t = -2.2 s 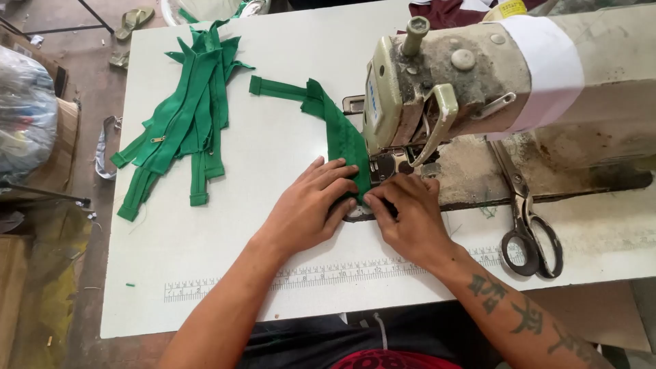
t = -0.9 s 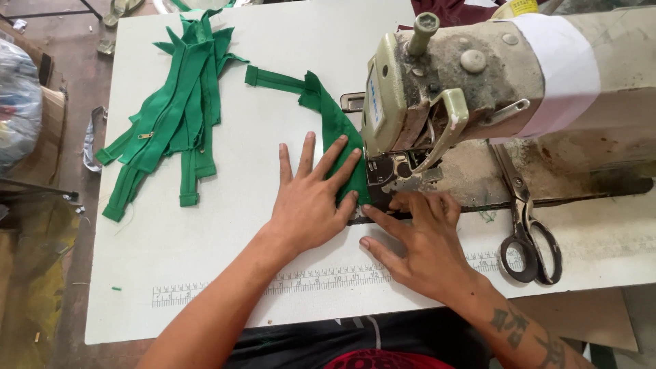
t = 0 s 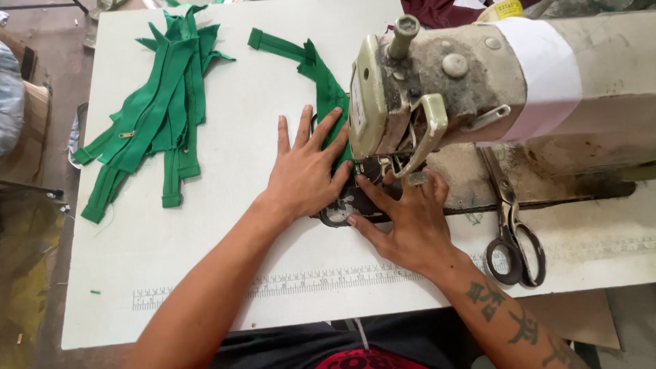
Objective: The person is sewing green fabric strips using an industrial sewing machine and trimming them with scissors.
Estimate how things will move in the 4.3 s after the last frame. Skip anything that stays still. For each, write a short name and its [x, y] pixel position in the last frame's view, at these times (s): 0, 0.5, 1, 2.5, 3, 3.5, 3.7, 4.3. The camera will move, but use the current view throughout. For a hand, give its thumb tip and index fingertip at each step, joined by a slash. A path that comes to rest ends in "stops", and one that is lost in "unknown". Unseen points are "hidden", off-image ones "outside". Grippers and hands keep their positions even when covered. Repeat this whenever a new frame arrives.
green zipper strip: [328, 94] [328, 103] [328, 107] [328, 67] [290, 22] [243, 147] [244, 144] [254, 139]
large metal scissors: [507, 213] [507, 213] [507, 213] [507, 213] [507, 213] [508, 222] [492, 268] [379, 279]
left hand: [350, 164]/[349, 129] [355, 202]/[355, 175] [359, 201]/[350, 177] [355, 150]/[359, 121] [327, 94]/[327, 63] [301, 205]/[299, 204] [301, 205]/[300, 202] [303, 206]/[305, 197]
right hand: [353, 220]/[358, 181] [388, 168]/[389, 152] [392, 166]/[426, 142] unknown

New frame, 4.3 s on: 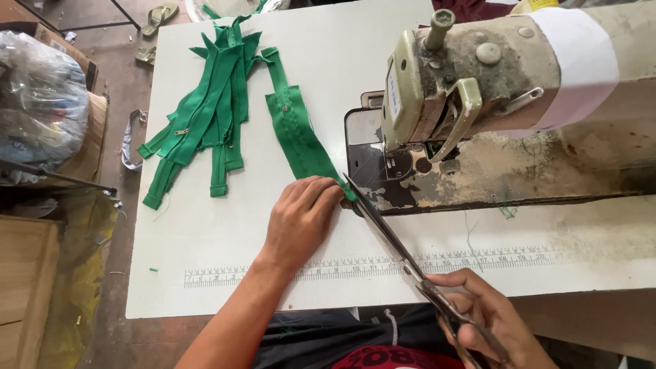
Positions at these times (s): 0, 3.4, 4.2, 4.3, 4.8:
green zipper strip: [296, 133] [196, 139] stops
large metal scissors: [412, 269] [518, 214] stops
right hand: [461, 317]/[423, 286] outside [430, 233]/[431, 210] [399, 202]/[415, 176] [469, 157]/[481, 164]

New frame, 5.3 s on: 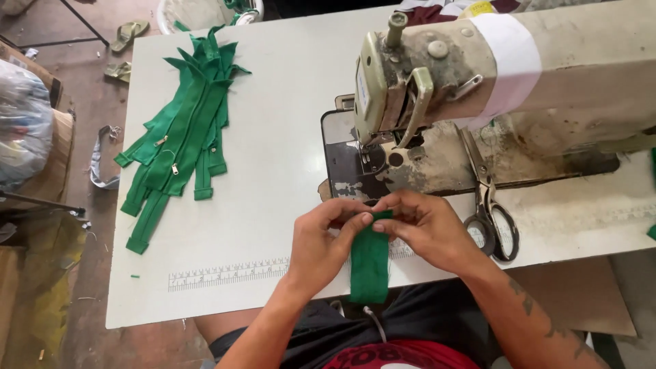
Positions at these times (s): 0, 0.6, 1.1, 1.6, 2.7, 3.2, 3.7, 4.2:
green zipper strip: [369, 258] [361, 248] [364, 246] [367, 246] [371, 240] stops
left hand: [371, 217]/[366, 208] [358, 187]/[350, 170] [368, 214]/[363, 179] [368, 214]/[363, 185] [364, 200]/[364, 173] [362, 198]/[363, 172] [374, 212]/[364, 169] [372, 217]/[361, 170]
right hand: [376, 228]/[373, 209] [374, 167]/[368, 162] [381, 177]/[372, 176] [409, 171]/[387, 163] [403, 185]/[368, 169] [398, 187]/[368, 168] [396, 144]/[387, 132] [531, 141]/[573, 122]

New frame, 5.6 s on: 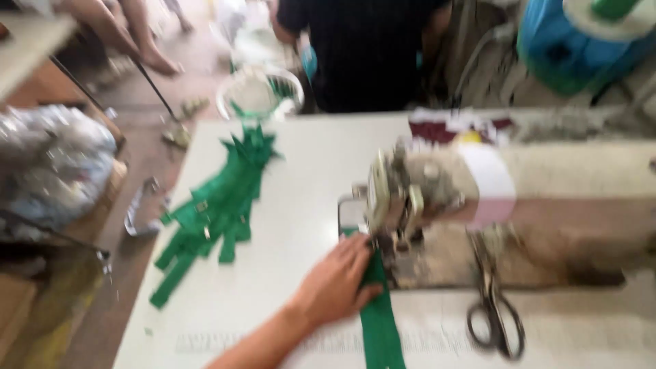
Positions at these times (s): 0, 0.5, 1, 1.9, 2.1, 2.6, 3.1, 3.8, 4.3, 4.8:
green zipper strip: [377, 313] [370, 266] [348, 340] [371, 348] [371, 354] [373, 355] [304, 299] [329, 310] [356, 224] [353, 223]
large metal scissors: [490, 294] [490, 294] [490, 294] outside outside outside [511, 289] stops
left hand: [381, 288]/[371, 246] [369, 278]/[368, 262] [365, 364]/[343, 304] [385, 361]/[353, 324] [386, 367]/[353, 324] [386, 367]/[353, 325] [298, 299]/[328, 283] [355, 342]/[346, 307] [354, 258]/[358, 243] [359, 278]/[362, 260]

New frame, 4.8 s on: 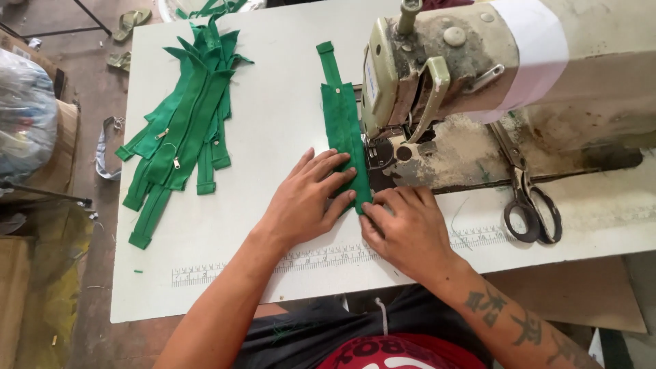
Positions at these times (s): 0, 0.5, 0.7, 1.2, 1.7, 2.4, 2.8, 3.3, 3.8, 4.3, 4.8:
green zipper strip: [343, 133] [342, 131] [344, 133] [341, 130] [340, 129] [344, 110] [346, 100] stops
left hand: [355, 194]/[356, 175] [361, 208]/[355, 174] [362, 207]/[355, 175] [363, 200]/[353, 173] [360, 202]/[350, 171] [361, 172]/[361, 136] [360, 166]/[360, 130] [360, 169]/[365, 143] [355, 165]/[362, 140] [359, 171]/[361, 141] [361, 168]/[362, 141]
right hand: [362, 214]/[367, 209] [368, 206]/[372, 202] [369, 217]/[376, 197] [370, 211]/[384, 213] [373, 231]/[370, 212] [370, 216]/[373, 188] [366, 213]/[369, 178] [368, 205]/[371, 176] [370, 184]/[373, 180] [374, 175]/[384, 182] [380, 180]/[389, 170]

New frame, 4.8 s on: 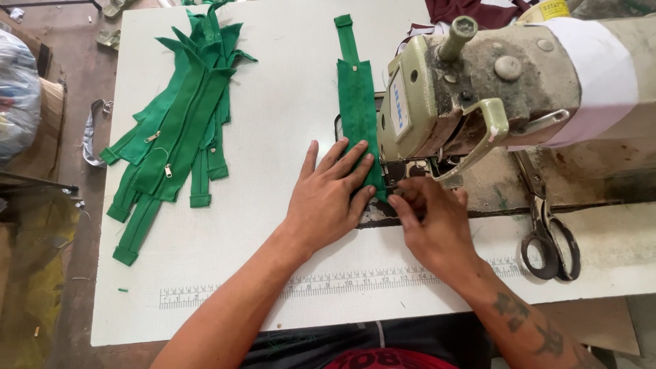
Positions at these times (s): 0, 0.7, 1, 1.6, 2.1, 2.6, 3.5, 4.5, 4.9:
left hand: [373, 187]/[374, 157] [376, 201]/[379, 165] [371, 198]/[379, 168] [368, 201]/[378, 171] [373, 205]/[381, 169] [374, 200]/[381, 170] [369, 195]/[382, 166] [372, 202]/[383, 164] [374, 201]/[381, 160]
right hand: [392, 200]/[402, 189] [380, 249]/[386, 204] [384, 216]/[388, 197] [381, 200]/[387, 212] [385, 210]/[395, 214] [381, 196]/[393, 215] [382, 251]/[383, 210] [396, 239]/[395, 204] [383, 246]/[387, 208]

